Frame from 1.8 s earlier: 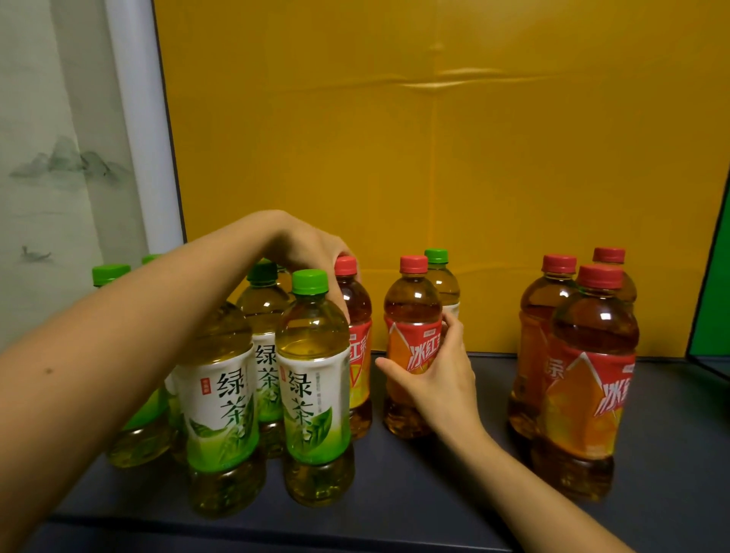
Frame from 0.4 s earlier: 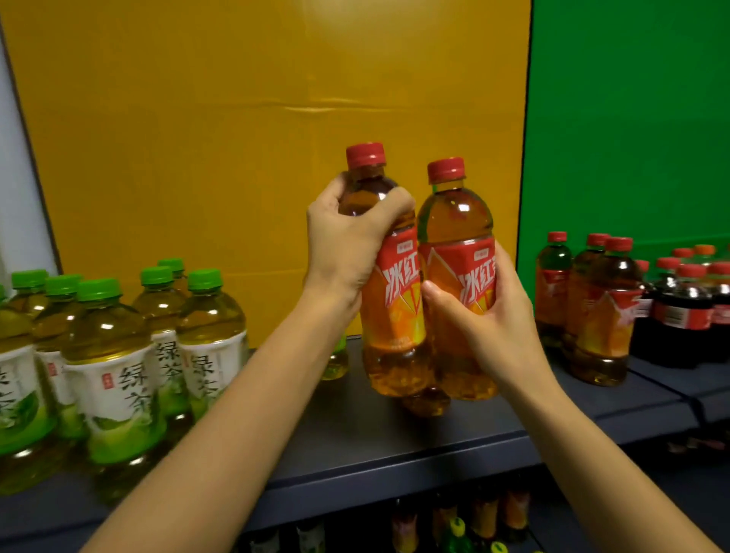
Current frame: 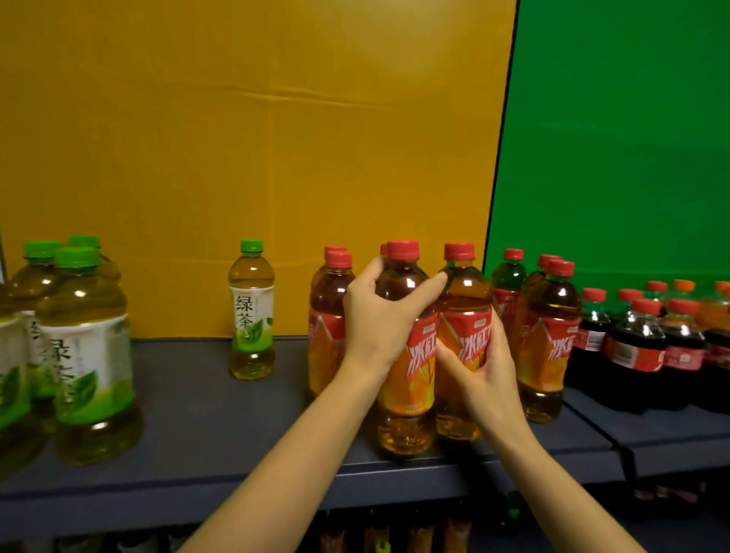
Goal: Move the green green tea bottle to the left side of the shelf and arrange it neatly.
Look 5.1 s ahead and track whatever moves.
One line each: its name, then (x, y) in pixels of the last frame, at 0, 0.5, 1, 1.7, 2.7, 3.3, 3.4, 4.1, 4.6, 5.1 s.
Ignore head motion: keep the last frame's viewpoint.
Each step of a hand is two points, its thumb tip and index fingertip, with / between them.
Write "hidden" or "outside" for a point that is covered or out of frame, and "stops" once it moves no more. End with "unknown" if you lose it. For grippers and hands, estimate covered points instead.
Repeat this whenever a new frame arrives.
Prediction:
green tea bottle: (252, 311) (252, 311) (252, 311) (252, 311) (260, 313) (256, 313) (254, 312) (225, 298) stops
green tea bottle: (88, 356) (88, 356) (88, 356) (88, 356) (176, 326) (200, 315) (200, 314) (173, 314) stops
green tea bottle: (9, 371) (9, 371) (9, 371) (9, 371) (9, 371) (9, 371) (9, 371) (9, 371) outside (119, 343)
red-capped iced tea bottle: (405, 348) (411, 336) (407, 329) stops
red-capped iced tea bottle: (462, 340) (456, 331) stops
left hand: (443, 277)/(423, 269) (442, 281)/(426, 272) (430, 291)/(391, 259) (102, 373)/(72, 347) (189, 369)/(149, 325) (224, 350)/(193, 325) (223, 351)/(191, 323) (127, 397)/(125, 375) outside (35, 397)/outside
right hand: (430, 340)/(464, 291) (431, 331)/(466, 298) (437, 330)/(474, 294) (247, 338)/(240, 317) (231, 334)/(273, 311) (228, 328)/(276, 306) (228, 323)/(275, 305) (181, 335)/(205, 302) outside/(23, 350) (50, 396)/(125, 339)

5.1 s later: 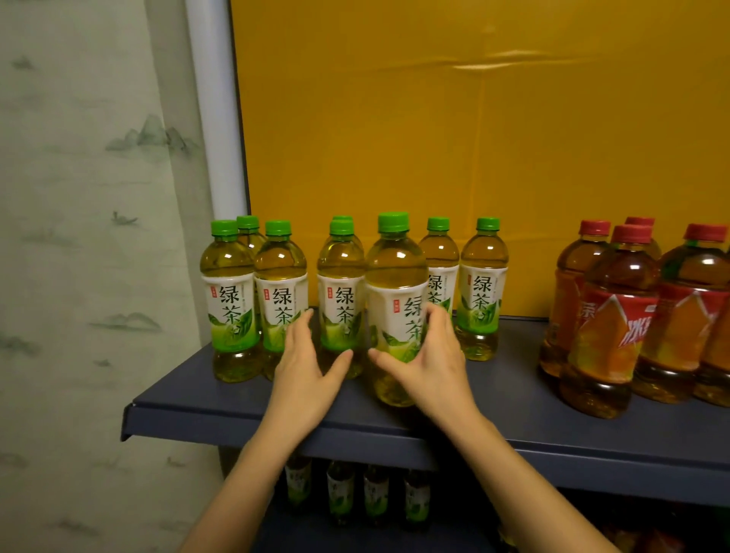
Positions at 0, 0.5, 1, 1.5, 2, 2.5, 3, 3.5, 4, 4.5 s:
green tea bottle: (396, 310) (498, 311) stops
green tea bottle: (341, 299) (342, 299) (411, 305) (441, 302) stops
green tea bottle: (351, 239) (351, 239) (351, 239) (351, 239) (351, 239) (343, 282) (374, 284) (386, 286) (387, 286) (374, 243)
green tea bottle: (282, 299) (282, 299) (282, 299) (282, 299) (282, 299) (281, 296) (299, 293) (335, 285) (338, 282) (343, 243)
left hand: (349, 349)/(312, 302) (365, 336)/(322, 309) (440, 346)/(400, 311) (465, 333)/(433, 307) (335, 328)/(315, 311) (309, 347)/(261, 308) (319, 339)/(284, 303) (352, 323)/(323, 292) (355, 324)/(317, 287) (262, 337)/(202, 288)
right hand: (369, 349)/(410, 306) (467, 339)/(508, 305) (471, 328)/(516, 298) (477, 320)/(504, 296) (468, 311)/(468, 272) (323, 305)/(367, 270) (348, 309)/(386, 281) (362, 307)/(400, 286) (365, 311)/(397, 287) (273, 308)/(296, 270)

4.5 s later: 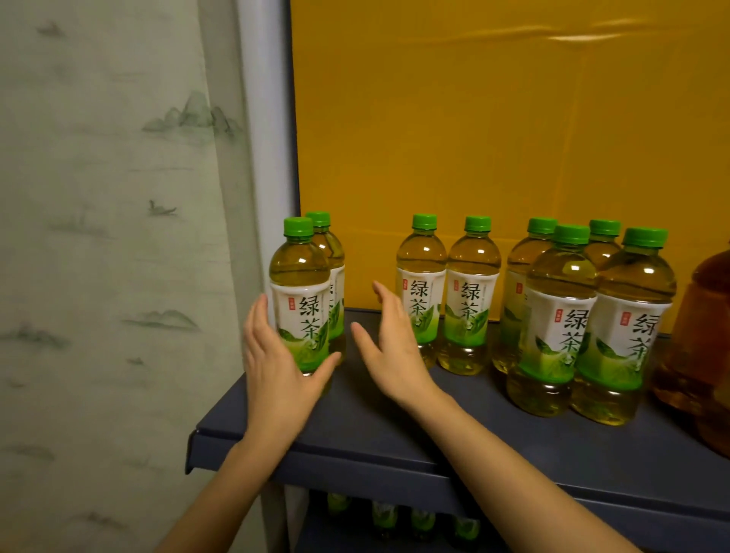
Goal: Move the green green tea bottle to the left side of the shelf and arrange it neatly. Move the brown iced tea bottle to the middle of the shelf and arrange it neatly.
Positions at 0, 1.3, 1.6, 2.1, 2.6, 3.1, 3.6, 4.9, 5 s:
green tea bottle: (300, 306) (393, 314) (410, 310) (413, 308) (414, 308) (416, 308) (421, 309) stops
green tea bottle: (328, 285) (477, 318) stops
red-capped iced tea bottle: (698, 331) (698, 331) (698, 331) (698, 331) (698, 331) (698, 331) (698, 331) (692, 315) (687, 315)
left hand: (336, 354)/(269, 295) (417, 353)/(387, 315) (432, 351)/(403, 311) (454, 367)/(404, 308) (462, 367)/(407, 295) (462, 362)/(417, 300) (436, 339)/(398, 286) (719, 374)/(680, 343) (713, 371)/(671, 338)
right hand: (350, 321)/(372, 276) (441, 348)/(482, 308) (441, 346)/(492, 305) (454, 352)/(504, 296) (603, 316)/(670, 276) (588, 331)/(603, 306) (607, 343)/(637, 305) outside outside

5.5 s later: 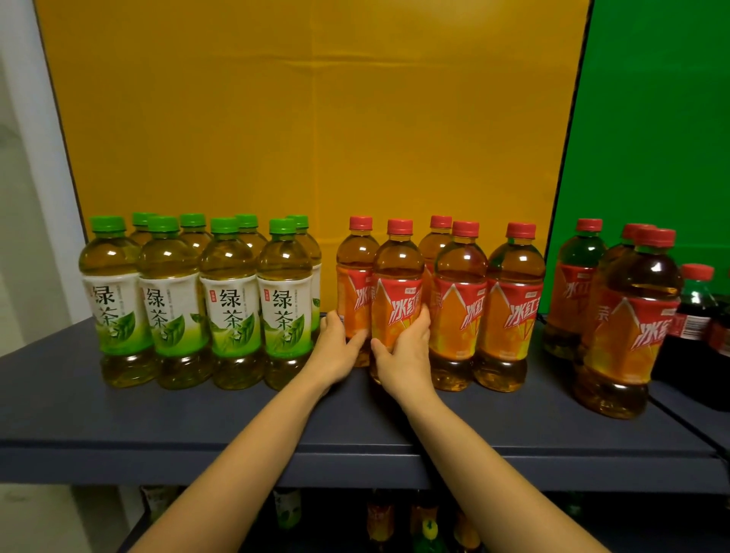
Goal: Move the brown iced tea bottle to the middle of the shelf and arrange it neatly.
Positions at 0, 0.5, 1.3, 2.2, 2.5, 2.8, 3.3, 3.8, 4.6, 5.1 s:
red-capped iced tea bottle: (459, 307) (459, 307) (459, 307) (459, 307) (456, 304) (443, 307) (360, 308) (355, 307) (365, 306) (365, 306)
red-capped iced tea bottle: (510, 308) (510, 308) (510, 308) (510, 308) (510, 306) (511, 308) (425, 306) (408, 307) stops
red-capped iced tea bottle: (398, 302) (400, 292) (400, 289) (397, 264) stops
red-capped iced tea bottle: (358, 291) (354, 290) (355, 288) (370, 241) stops
red-capped iced tea bottle: (436, 253) (436, 253) (436, 253) (436, 253) (436, 253) (436, 253) (436, 253) (436, 253) (436, 253) (445, 282)
left hand: (364, 328)/(347, 312) (359, 327)/(343, 305) (360, 327)/(341, 301) (482, 360)/(428, 286) (490, 348)/(432, 295) (471, 343)/(427, 297) (392, 347)/(361, 301) (384, 350)/(344, 304) (489, 212)/(460, 172) (467, 241)/(449, 211)
right hand: (369, 338)/(423, 299) (376, 324)/(424, 293) (380, 307)/(426, 290) (507, 324)/(523, 285) (486, 329)/(511, 304) (485, 330)/(505, 309) (404, 327)/(425, 306) (385, 333)/(418, 308) (586, 158)/(571, 150) (582, 235)/(580, 240)

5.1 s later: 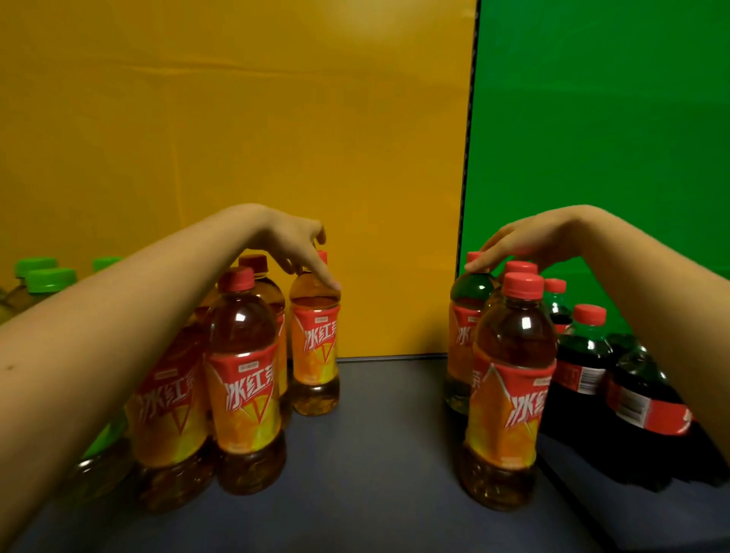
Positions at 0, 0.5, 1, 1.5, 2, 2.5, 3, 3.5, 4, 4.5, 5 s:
red-capped iced tea bottle: (469, 331) (459, 330) (398, 318) (372, 334) (371, 298) stops
red-capped iced tea bottle: (510, 391) (510, 391) (510, 391) (510, 391) (510, 391) (500, 386) (389, 380) (349, 369) (332, 370) (322, 370) (322, 370)
red-capped iced tea bottle: (500, 296) (500, 296) (500, 296) (500, 296) (500, 296) (500, 296) (497, 354) (411, 359) (395, 360) stops
left hand: (337, 284)/(328, 244) (322, 307)/(331, 281) (321, 309)/(333, 275) (324, 311)/(334, 276) (469, 353)/(430, 279) (540, 462)/(482, 382) (426, 448)/(390, 369) (369, 430)/(324, 361) (350, 423)/(311, 360) (309, 431)/(293, 376) (260, 431)/(112, 372)
right hand: (468, 273)/(472, 276) (463, 305)/(454, 299) (400, 289)/(387, 281) (378, 305)/(357, 294) (436, 257)/(425, 255) (530, 272)/(512, 273) (466, 389)/(505, 344) (381, 398)/(423, 340) (372, 387)/(412, 340) (370, 383)/(391, 340) (351, 386)/(375, 344)

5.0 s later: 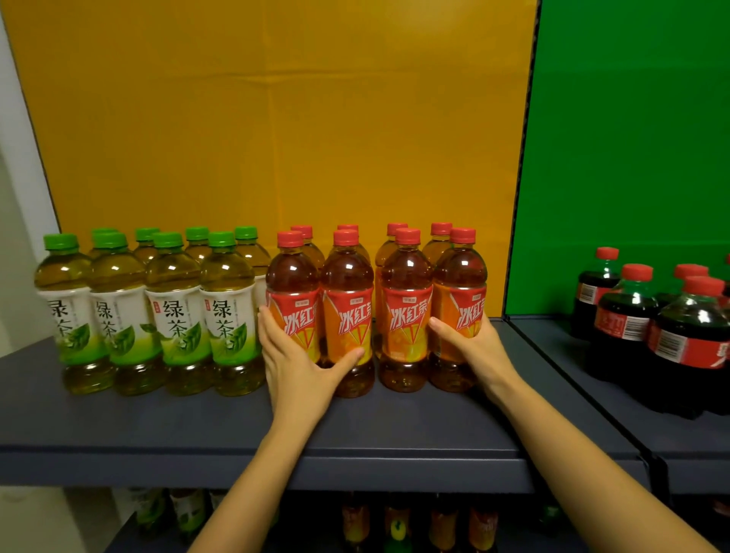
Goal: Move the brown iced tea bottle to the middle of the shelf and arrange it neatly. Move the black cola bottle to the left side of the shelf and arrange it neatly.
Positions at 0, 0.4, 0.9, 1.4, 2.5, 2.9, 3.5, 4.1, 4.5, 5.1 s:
small cola bottle: (624, 324) (624, 324) (624, 324) (624, 324) (569, 318) (575, 318) (584, 314) stops
small cola bottle: (688, 345) (688, 345) (688, 345) (688, 345) (622, 325) (626, 318) (629, 317) (637, 315) stops
small cola bottle: (597, 291) (597, 291) (597, 291) (597, 291) (597, 291) (597, 291) (597, 291) (597, 291) (597, 291) (605, 279)
small cola bottle: (681, 291) (681, 291) (681, 291) (681, 291) (681, 291) (681, 291) (681, 291) (681, 291) (681, 291) (694, 312)
left hand: (362, 349)/(263, 302) (361, 346)/(266, 298) (382, 336)/(378, 317) (626, 353)/(596, 307) (611, 361)/(557, 309) (591, 350)/(563, 313) (601, 345)/(582, 307) (640, 274)/(565, 262) (642, 247)/(607, 236) (612, 294)/(599, 282)
right hand: (427, 323)/(444, 294) (426, 322)/(444, 292) (514, 311)/(516, 290) (707, 356)/outside (607, 350)/(621, 315) (606, 340)/(630, 313) (612, 339)/(636, 313) (672, 336)/(687, 287) outside outside/(674, 302)

